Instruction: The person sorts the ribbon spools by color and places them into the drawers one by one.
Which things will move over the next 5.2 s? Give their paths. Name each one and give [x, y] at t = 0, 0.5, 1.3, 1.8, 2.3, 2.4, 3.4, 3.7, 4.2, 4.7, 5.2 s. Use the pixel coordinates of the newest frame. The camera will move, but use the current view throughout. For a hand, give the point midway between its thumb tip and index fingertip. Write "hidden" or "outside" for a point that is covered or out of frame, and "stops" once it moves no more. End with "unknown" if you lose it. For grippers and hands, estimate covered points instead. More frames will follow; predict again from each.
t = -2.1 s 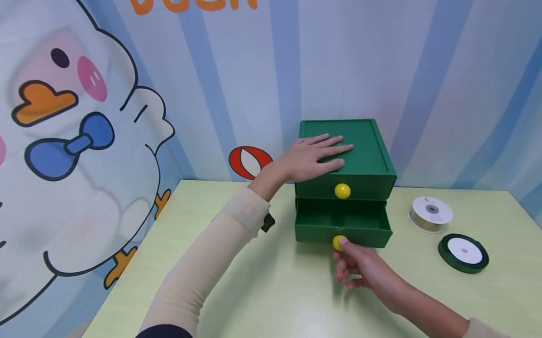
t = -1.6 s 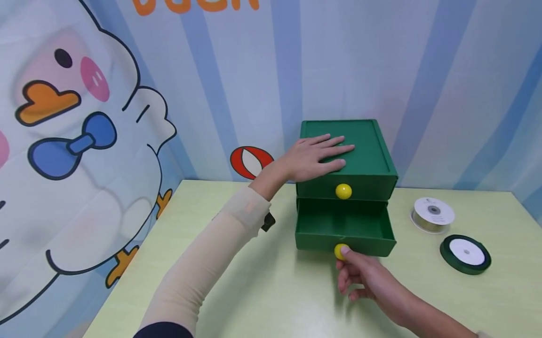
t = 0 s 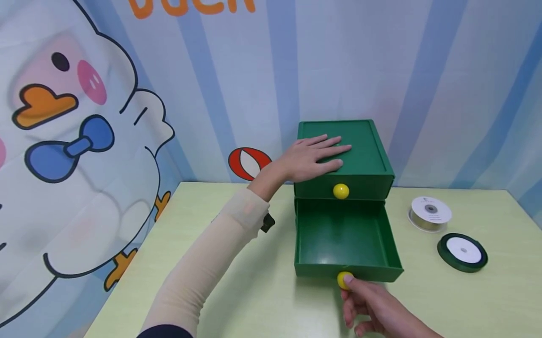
right hand: [334, 279] [331, 284] [326, 312] [335, 317] [358, 281] [362, 274] [407, 236] [420, 239] [438, 238] [435, 238] [434, 237]

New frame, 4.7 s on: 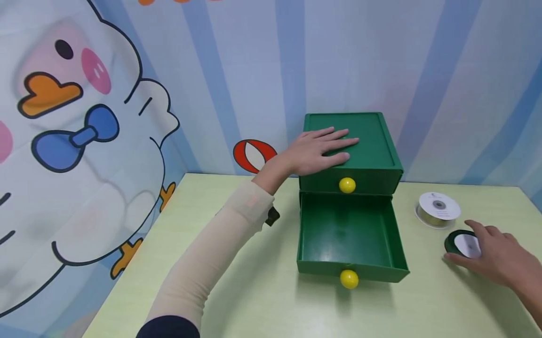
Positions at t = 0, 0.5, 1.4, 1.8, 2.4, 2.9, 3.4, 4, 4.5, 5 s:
dark green ribbon spool: [466, 247] [466, 246] [467, 251] [466, 250] [467, 245] [464, 234] [446, 226] [420, 219] [393, 226] [369, 230]
right hand: [444, 233] [442, 232] [444, 237] [445, 238] [444, 228] [439, 221] [419, 216] [393, 216] [367, 221] [348, 228]

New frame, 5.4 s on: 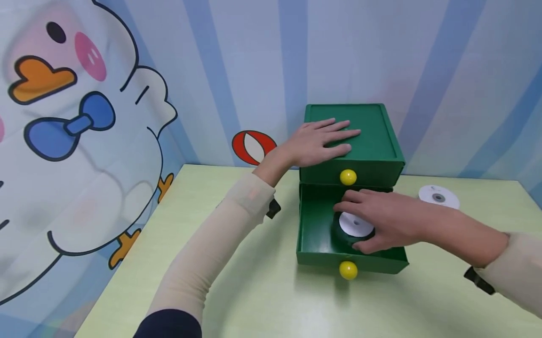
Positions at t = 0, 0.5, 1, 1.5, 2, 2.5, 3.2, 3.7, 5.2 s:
dark green ribbon spool: [356, 226] [350, 235] [352, 241] stops
right hand: [336, 226] [333, 232] [328, 224] [327, 233] [318, 231] [318, 229] [327, 245] [333, 260] [334, 272]

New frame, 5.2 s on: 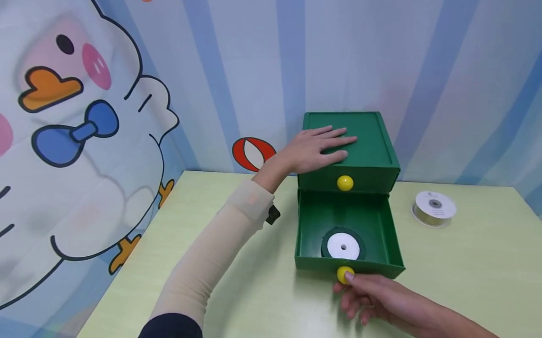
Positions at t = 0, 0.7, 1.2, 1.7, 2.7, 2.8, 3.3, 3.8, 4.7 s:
green middle drawer with yellow knob: [347, 235] [347, 231] [346, 229] [346, 226] [345, 215] [345, 214] [344, 209] [343, 206] [343, 202]
right hand: [333, 276] [332, 270] [331, 264] [330, 254] [329, 227] [329, 226] [330, 219] [330, 215] [330, 208]

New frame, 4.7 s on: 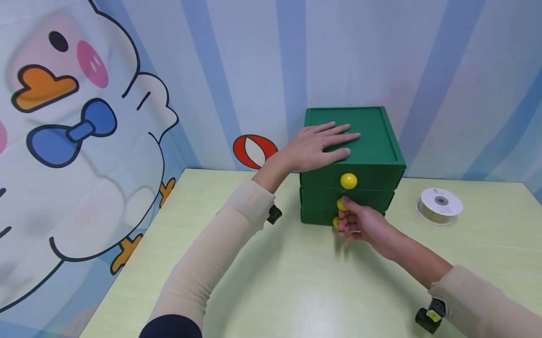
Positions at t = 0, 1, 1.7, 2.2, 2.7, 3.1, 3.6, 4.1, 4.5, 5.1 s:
green bottom drawer with yellow knob: [337, 217] [337, 217] [337, 217] [340, 217] [340, 219] [341, 223] [342, 228] [342, 233] [344, 237] [344, 242]
right hand: [333, 206] [332, 213] [334, 223] [327, 221] [327, 223] [328, 232] [328, 240] [329, 251] [331, 260] [332, 271]

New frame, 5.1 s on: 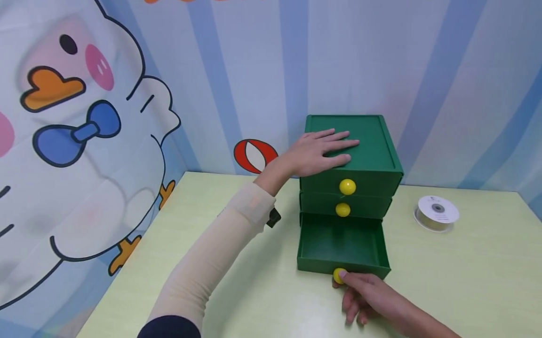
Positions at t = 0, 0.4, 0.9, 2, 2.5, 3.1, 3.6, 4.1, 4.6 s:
right hand: [330, 275] [328, 282] [328, 284] [374, 244] [403, 222] [421, 214] [418, 217] stops

